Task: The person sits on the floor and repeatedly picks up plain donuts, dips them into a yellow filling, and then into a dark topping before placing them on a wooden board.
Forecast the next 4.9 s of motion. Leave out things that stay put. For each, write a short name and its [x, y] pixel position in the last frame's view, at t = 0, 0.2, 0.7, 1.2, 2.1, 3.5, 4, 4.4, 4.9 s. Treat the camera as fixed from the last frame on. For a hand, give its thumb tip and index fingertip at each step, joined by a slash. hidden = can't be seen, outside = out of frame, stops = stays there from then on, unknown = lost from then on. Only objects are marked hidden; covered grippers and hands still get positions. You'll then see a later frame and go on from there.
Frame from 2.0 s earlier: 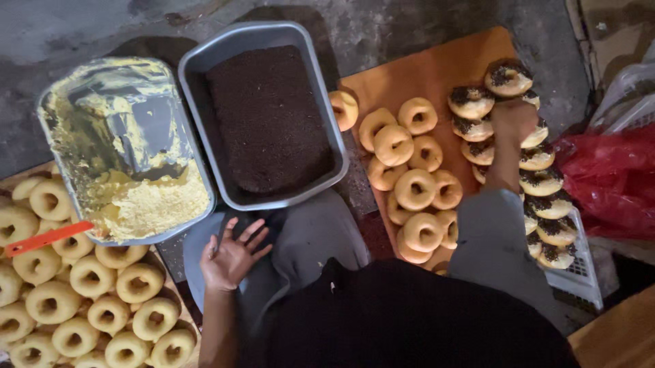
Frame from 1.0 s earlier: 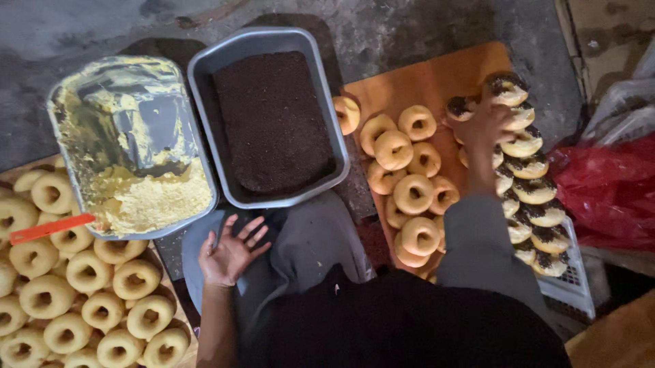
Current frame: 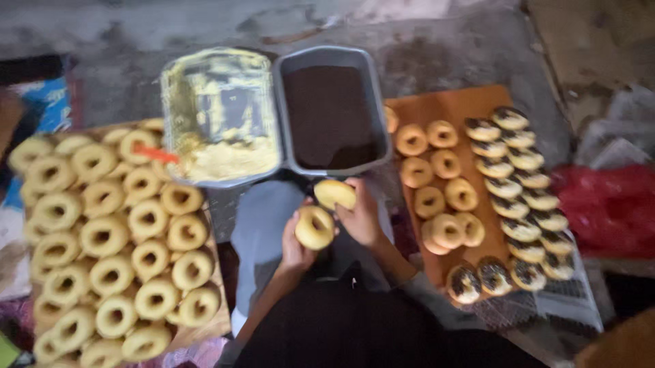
ring donut: [335, 194] [263, 222] [203, 178] [201, 210] [233, 214] [452, 161] [501, 108] [506, 116] [506, 116]
ring donut: [314, 227] [269, 233] [227, 218] [237, 220] [251, 208] [248, 223] [246, 223] [263, 219] [347, 147]
left hand: [298, 215]/[316, 204] [232, 221]/[237, 208] [163, 233]/[185, 216] [184, 230]/[204, 212] [204, 223]/[218, 203] [230, 212]/[252, 200] [224, 216]/[248, 201] [247, 204]/[271, 198] [293, 200]/[306, 198]
right hand: [328, 212]/[336, 191] [266, 251]/[266, 224] [208, 193]/[199, 183] [212, 218]/[199, 205] [232, 230]/[229, 204] [465, 175]/[465, 162] [522, 101]/[525, 99] [456, 118]/[464, 108] [340, 149]/[337, 143]

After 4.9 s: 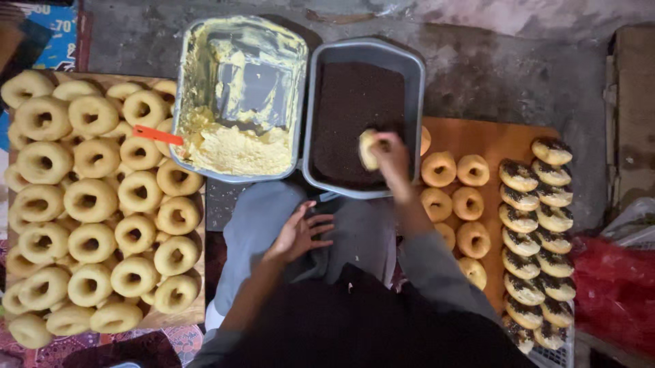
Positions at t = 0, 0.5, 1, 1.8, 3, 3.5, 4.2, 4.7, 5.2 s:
ring donut: [370, 149] [404, 177] [564, 141] [553, 125] stops
ring donut: [446, 269] [446, 269] [446, 269] [446, 269] [446, 269] [439, 263] [236, 204] [209, 175] [218, 187]
ring donut: [471, 273] [471, 273] [471, 273] [471, 273] [471, 273] [463, 269] [224, 237] [208, 214] [211, 226]
left hand: [302, 205]/[315, 202] [348, 212]/[347, 210] [416, 218]/[416, 217] [413, 211]/[412, 208] [395, 224]/[396, 224] [300, 264]/[306, 257] [184, 231]/[210, 218] [169, 211]/[192, 196] [166, 229]/[195, 210]
right hand: [363, 155]/[361, 146] [427, 164]/[417, 159] [595, 149]/[590, 147] [537, 174]/[575, 137] [482, 269]/[486, 275] [443, 272]/[472, 270] [238, 225]/[229, 206] [206, 196]/[190, 181] [201, 228]/[186, 206]

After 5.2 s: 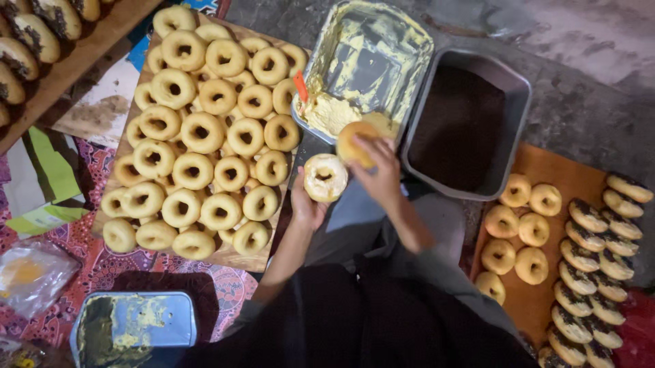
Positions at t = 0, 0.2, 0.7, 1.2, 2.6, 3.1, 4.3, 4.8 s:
ring donut: [358, 143] [352, 170] [372, 192] [367, 184] [449, 167] [452, 198] [447, 199] [426, 216]
ring donut: [324, 178] [327, 186] [354, 191] [345, 201] [381, 203] [396, 205] [386, 203] [358, 200]
left hand: [298, 167]/[322, 159] [305, 172]/[333, 168] [349, 202]/[352, 179] [328, 191]/[356, 186] [363, 188]/[390, 185] [370, 193]/[405, 190] [356, 202]/[388, 190] [325, 193]/[360, 182]
right hand: [344, 170]/[346, 147] [349, 198]/[346, 176] [376, 195]/[381, 179] [371, 219]/[367, 210] [455, 186]/[468, 166] [503, 217]/[471, 188] [409, 217]/[463, 211] [479, 233]/[442, 208]

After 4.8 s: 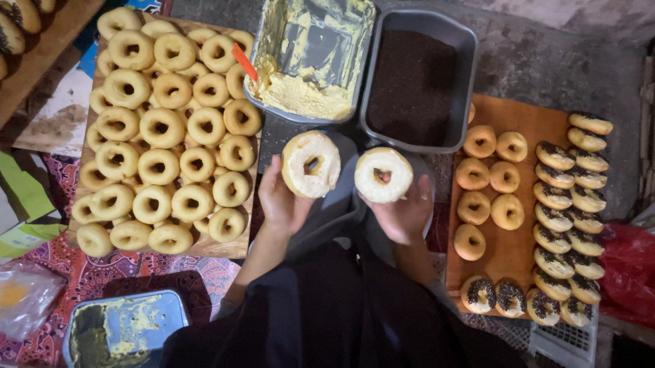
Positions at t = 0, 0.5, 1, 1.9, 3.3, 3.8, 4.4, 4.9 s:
ring donut: [383, 175] [391, 158] [384, 158] [355, 189] [374, 167] [397, 111] [476, 153] [556, 156]
ring donut: [311, 165] [328, 173] [333, 174] [324, 164] [335, 172] [356, 162] [344, 159] [345, 157]
left hand: [273, 157]/[307, 143] [292, 161]/[326, 153] [300, 165]/[335, 155] [291, 158]/[324, 147] [313, 159]/[338, 157] [336, 152]/[361, 153] [325, 143]/[352, 149] [330, 145]/[352, 148]
right hand: [426, 177]/[390, 159] [439, 176]/[416, 159] [377, 193]/[395, 163] [383, 173]/[355, 169] [361, 199]/[383, 156] [402, 116]/[403, 103] [492, 165]/[486, 153] [573, 159]/[578, 156]

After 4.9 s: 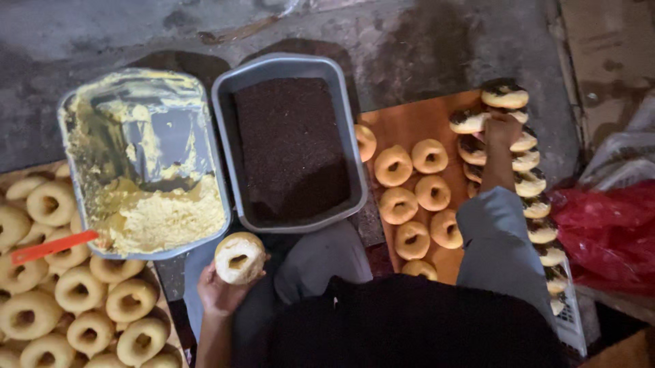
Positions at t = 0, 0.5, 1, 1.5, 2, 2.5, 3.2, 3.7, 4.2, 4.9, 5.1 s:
ring donut: [470, 122] [456, 121] stops
ring donut: [239, 259] [300, 266] [282, 209] [300, 180] [453, 136] [458, 99] [450, 88] stops
ring donut: [446, 229] [446, 229] [446, 229] [446, 229] [446, 229] [446, 229] [468, 201] [293, 288] outside outside outside
ring donut: [432, 192] [432, 192] [432, 192] [432, 192] [432, 192] [432, 192] [432, 192] [315, 231] [176, 277] [183, 310] [252, 283]
left hand: [214, 259]/[244, 242] [275, 252]/[278, 224] [219, 253]/[232, 237] [219, 255]/[240, 247] [209, 251]/[236, 244] [208, 249]/[236, 242] [216, 256]/[242, 249] [296, 277]/[283, 246] outside/[145, 324] outside [196, 361]/[201, 334]
right hand: [487, 120]/[491, 113] [318, 245]/[304, 242] [290, 198]/[280, 191] [305, 169]/[301, 163] [475, 139]/[469, 129] [480, 90]/[481, 93] [460, 195]/[470, 195] [330, 255]/[315, 240] outside [265, 353]/[262, 308] outside/[233, 343]

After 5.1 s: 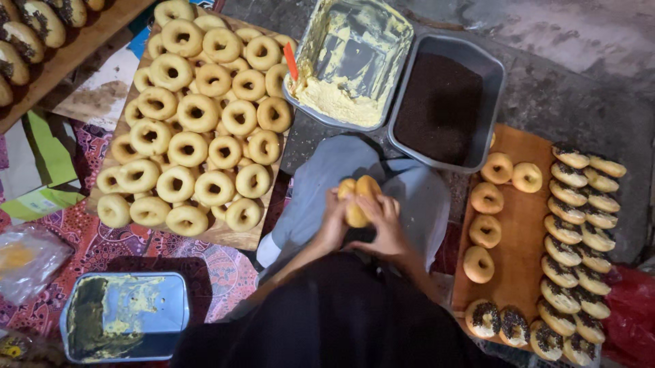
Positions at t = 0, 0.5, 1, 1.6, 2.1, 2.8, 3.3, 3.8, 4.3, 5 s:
ring donut: [366, 198] [443, 208] [447, 207] [452, 209] [397, 169] [323, 97] [332, 107] [311, 121] [354, 122] [424, 132]
ring donut: [349, 200] hidden hidden hidden [418, 168] [298, 162] [303, 156] [301, 156] [329, 165] [362, 180]
left hand: [347, 193]/[345, 185] [328, 147]/[325, 137] [321, 155]/[321, 144] [283, 124]/[290, 94] [324, 154]/[326, 144] [264, 142]/[288, 135] [272, 136]/[295, 130] [276, 141]/[294, 133] [307, 147]/[327, 141] [354, 151]/[374, 149]
right hand: [357, 235]/[377, 198] [447, 226]/[464, 198] [452, 222]/[457, 198] [458, 220]/[464, 197] [392, 188]/[426, 155] [321, 102]/[319, 88] [320, 119]/[319, 105] [315, 135]/[313, 117] [341, 147]/[342, 125] [423, 133]/[424, 123]

